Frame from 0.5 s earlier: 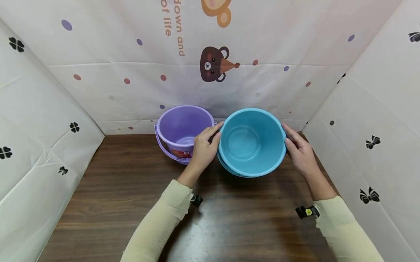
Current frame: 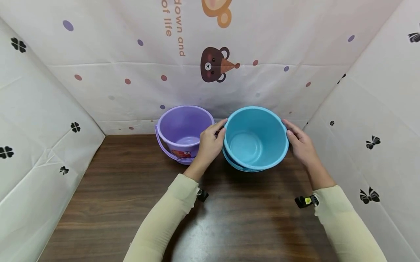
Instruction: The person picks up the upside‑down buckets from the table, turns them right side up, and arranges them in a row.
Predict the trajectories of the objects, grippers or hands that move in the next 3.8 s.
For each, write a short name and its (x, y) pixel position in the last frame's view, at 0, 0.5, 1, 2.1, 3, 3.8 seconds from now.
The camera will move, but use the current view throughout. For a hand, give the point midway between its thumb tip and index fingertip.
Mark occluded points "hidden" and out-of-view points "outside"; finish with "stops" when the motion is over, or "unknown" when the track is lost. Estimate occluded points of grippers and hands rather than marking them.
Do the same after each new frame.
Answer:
left hand: (228, 123) (231, 120) (231, 119) (232, 134) (231, 126) (231, 125)
right hand: (287, 124) (284, 118) (281, 118) (285, 130) stops

